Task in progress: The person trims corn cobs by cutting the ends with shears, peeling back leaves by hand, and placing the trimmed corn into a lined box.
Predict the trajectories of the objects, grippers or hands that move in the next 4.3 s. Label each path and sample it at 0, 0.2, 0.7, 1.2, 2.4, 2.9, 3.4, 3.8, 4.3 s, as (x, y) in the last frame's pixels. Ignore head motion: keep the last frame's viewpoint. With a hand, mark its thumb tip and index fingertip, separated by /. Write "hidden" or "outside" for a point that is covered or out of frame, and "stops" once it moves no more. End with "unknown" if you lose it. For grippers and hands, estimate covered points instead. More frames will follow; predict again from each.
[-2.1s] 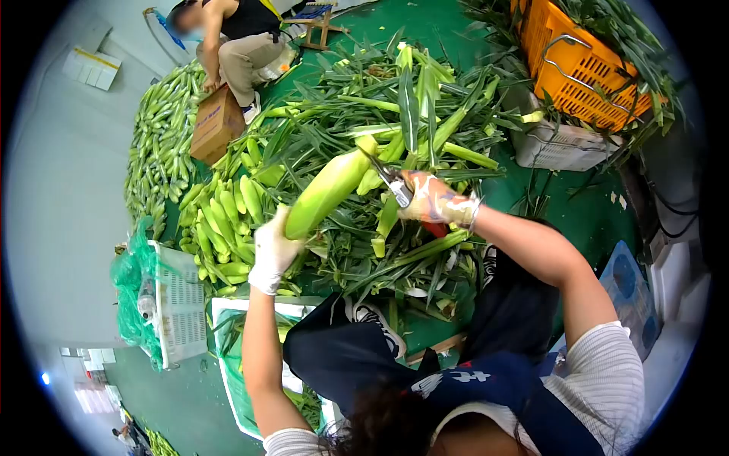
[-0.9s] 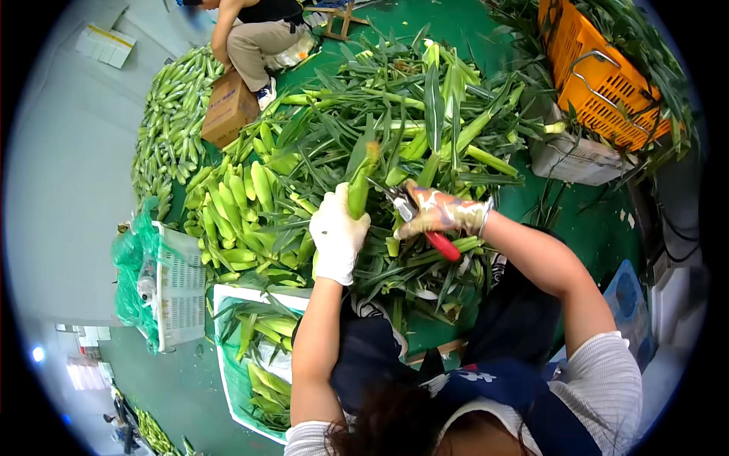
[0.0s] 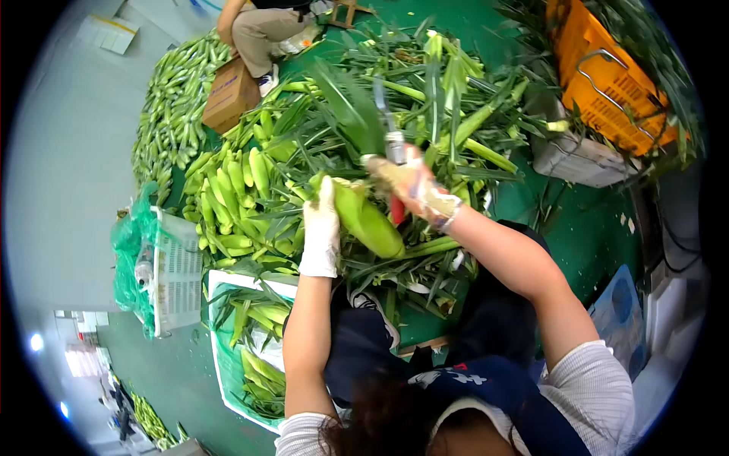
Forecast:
red-handled pruning shears: (394, 148) (482, 105) (446, 138) (451, 128) (415, 189) (434, 192) (412, 176) (399, 185) (504, 148)
green corn cob: (364, 219) (266, 195) (249, 150) (259, 173) stops
green corn cob: hidden hidden (271, 313) (286, 313) (359, 163) (332, 173) (340, 183) (315, 199) (283, 196)
left hand: (318, 176)/(340, 180) (218, 218)/(231, 207) (220, 181)/(229, 177) (276, 305)/(281, 309) (306, 163)/(327, 159) (277, 172)/(294, 170) (275, 165)/(290, 170) (249, 177)/(256, 176) (237, 204)/(244, 200)
right hand: (369, 159)/(376, 155) (459, 99)/(464, 99) (431, 106)/(422, 109) (434, 119)/(433, 116) (412, 201)/(431, 158) (417, 218)/(424, 202) (390, 201)/(405, 181) (374, 209)/(389, 172) (449, 150)/(474, 126)

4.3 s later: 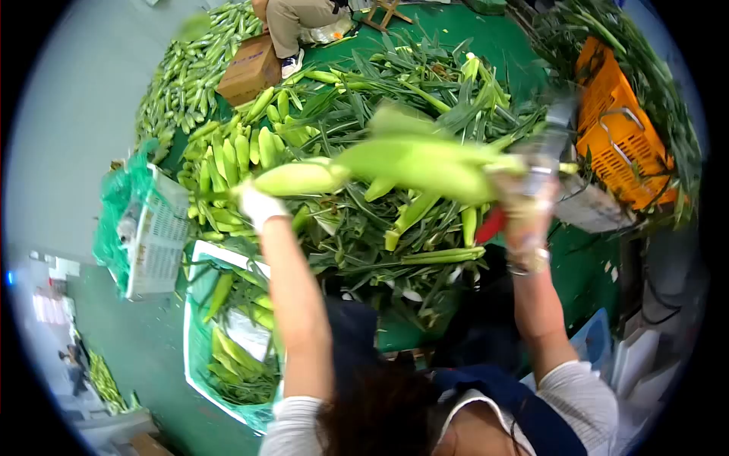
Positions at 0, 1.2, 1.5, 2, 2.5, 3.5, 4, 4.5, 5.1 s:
red-handled pruning shears: (535, 177) (430, 238) (430, 240) (439, 230) (432, 234) (412, 231) (415, 246) (411, 212) (438, 223)
green corn cob: (298, 179) (367, 214) (365, 213) (367, 244) (270, 133) (290, 143) stops
green corn cob: (220, 293) (220, 293) (220, 293) (220, 293) (220, 293) (212, 298) (166, 252) (356, 153) (350, 166)
left hand: (249, 177)/(256, 174) (373, 230)/(375, 204) (377, 230)/(380, 199) (376, 251)/(400, 235) (243, 143)/(250, 133) (217, 307)/(206, 309) (131, 248)/(137, 237) (302, 135)/(318, 132) (298, 149)/(313, 148)
right hand: (488, 168)/(512, 152) (419, 260)/(430, 237) (419, 265)/(425, 252) (427, 250)/(430, 226) (414, 259)/(416, 236) (401, 249)/(405, 231) (400, 266)/(410, 226) (396, 234)/(435, 187) (427, 237)/(436, 225)

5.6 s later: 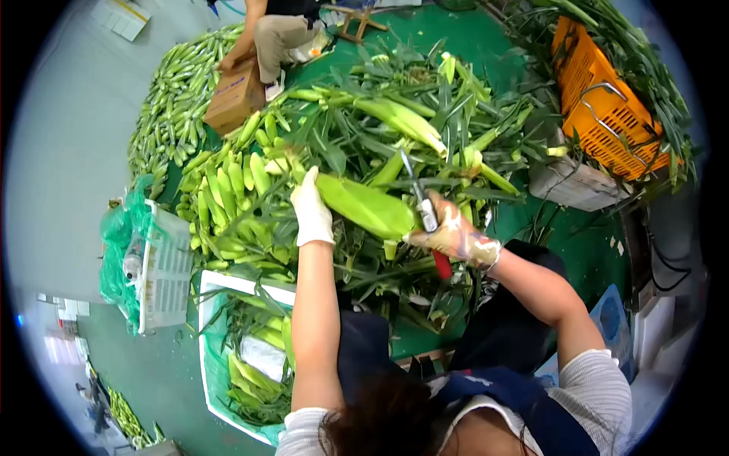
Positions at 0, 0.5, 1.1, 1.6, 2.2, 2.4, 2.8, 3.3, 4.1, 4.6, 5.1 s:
red-handled pruning shears: (426, 212) (495, 137) (402, 231) (422, 227) (425, 226) (422, 235) (406, 232) (407, 235) (391, 221) (464, 229) (466, 147)
green corn cob: (362, 205) (313, 177) (358, 194) (377, 216) (285, 206) (247, 182) (228, 211) hidden hidden hidden hidden
green corn cob: (233, 305) (233, 305) (233, 305) (233, 305) (233, 305) (233, 305) (233, 305) (246, 303) (317, 194) (330, 195) (285, 191)
left hand: (314, 165)/(313, 167) (255, 185)/(267, 189) (369, 178)/(360, 173) (393, 215)/(377, 204) (232, 166)/(251, 174) (235, 184)/(233, 189) (220, 205)/(224, 203) (226, 288)/(230, 292) (235, 211)/(251, 215) (250, 193)/(266, 192) (230, 201)/(241, 195)
right hand: (407, 240)/(417, 210) (464, 143)/(479, 130) (390, 254)/(405, 212) (418, 252)/(417, 220) (410, 252)/(415, 219) (405, 256)/(416, 220) (398, 251)/(398, 235) (398, 252)/(400, 233) (369, 237)/(378, 216) (448, 250)/(459, 220) (448, 155)/(459, 142)

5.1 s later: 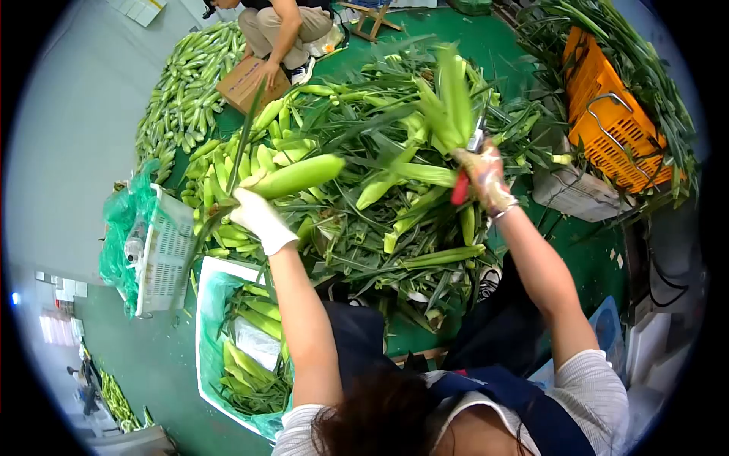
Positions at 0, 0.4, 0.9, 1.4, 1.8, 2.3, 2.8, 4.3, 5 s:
red-handled pruning shears: (473, 148) (417, 210) (409, 224) (433, 237) (429, 225) (396, 241) (416, 236) (436, 194) (464, 186)
green corn cob: (294, 178) (353, 211) (383, 220) (367, 247) (354, 231) (364, 224) (369, 221) (406, 239) (404, 196)
left hand: (238, 186)/(250, 180) (281, 151)/(303, 165) (396, 206)/(386, 196) (373, 227)/(392, 239) (339, 251)/(371, 233) (375, 250)/(378, 224) (378, 248)/(377, 218) (404, 265)/(409, 229) (363, 209)/(386, 193)
right hand: (454, 154)/(466, 143) (405, 236)/(408, 201) (393, 247)/(394, 218) (428, 266)/(418, 234) (415, 252)/(421, 222) (404, 256)/(412, 223) (409, 271)/(411, 258) (420, 232)/(424, 208) (431, 216)/(431, 194)

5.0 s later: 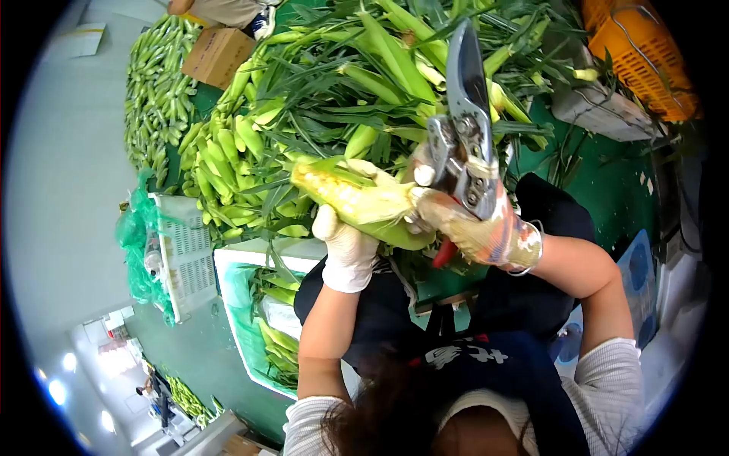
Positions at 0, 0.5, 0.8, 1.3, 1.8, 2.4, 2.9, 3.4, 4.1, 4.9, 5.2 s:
red-handled pruning shears: (465, 148) (428, 145) (443, 128) (448, 135) (437, 128) (465, 83) (425, 133) (389, 198) (419, 177) (430, 153) (462, 73)
green corn cob: (359, 203) (392, 210) (391, 205) (402, 198) (415, 184) (277, 178) (236, 128) (227, 97) stops
green corn cob: hidden hidden hidden hidden hidden hidden (299, 316) (286, 295) (310, 180) (340, 165) (296, 149)
left hand: (321, 211)/(360, 165) (409, 218)/(409, 181) (396, 194)/(390, 169) (344, 181)/(374, 160) (368, 213)/(359, 152) (187, 200)/(197, 192) (193, 190)/(199, 175) (311, 304)/(293, 299) (304, 216)/(295, 168) (270, 146)/(293, 136) (227, 159)/(236, 147)
right hand: (418, 204)/(415, 165) (413, 185)/(413, 130) (414, 171)/(410, 153) (413, 170)/(405, 142) (418, 157)/(408, 149) (433, 94)/(443, 75) (416, 156)/(415, 134) (380, 209)/(362, 179) (418, 203)/(422, 171) (404, 187)/(431, 134) (434, 81)/(455, 67)

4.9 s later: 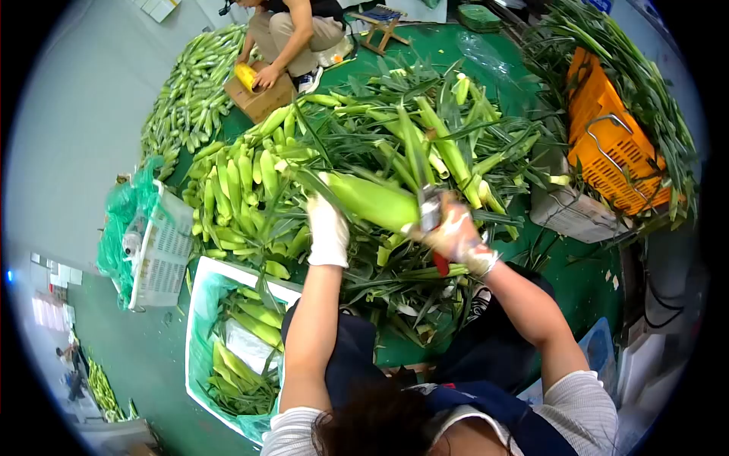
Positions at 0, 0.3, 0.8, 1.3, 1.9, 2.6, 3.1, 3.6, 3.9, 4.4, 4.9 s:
red-handled pruning shears: (429, 212) (462, 165) (416, 171) (408, 233) (427, 235) (409, 240) (422, 224) (401, 225) (394, 229) (368, 264) (386, 222)
green corn cob: (370, 201) (333, 185) (387, 220) (378, 204) (372, 234) (354, 253) (267, 166) (248, 170) hidden hidden hidden
green corn cob: (246, 324) (246, 324) (246, 324) (246, 324) (246, 324) (246, 324) (246, 324) (255, 329) (269, 329) (183, 286) (331, 191)
left hand: (315, 175)/(332, 176) (272, 172)/(280, 168) (358, 172)/(370, 176) (360, 164)/(367, 171) (377, 249)/(376, 221) (344, 239)/(374, 251) (243, 172)/(254, 173) (229, 311)/(230, 315) (249, 314)/(249, 318) (154, 306)/(150, 304) (271, 199)/(283, 193)
right hand: (408, 230)/(432, 201) (442, 166)/(458, 160) (396, 185)/(407, 173) (387, 257)/(409, 222) (421, 259)/(418, 229) (397, 269)/(392, 264) (419, 233)/(413, 243) (390, 238)/(392, 228) (382, 245)/(386, 233) (364, 286)/(367, 246) (367, 242)/(398, 189)

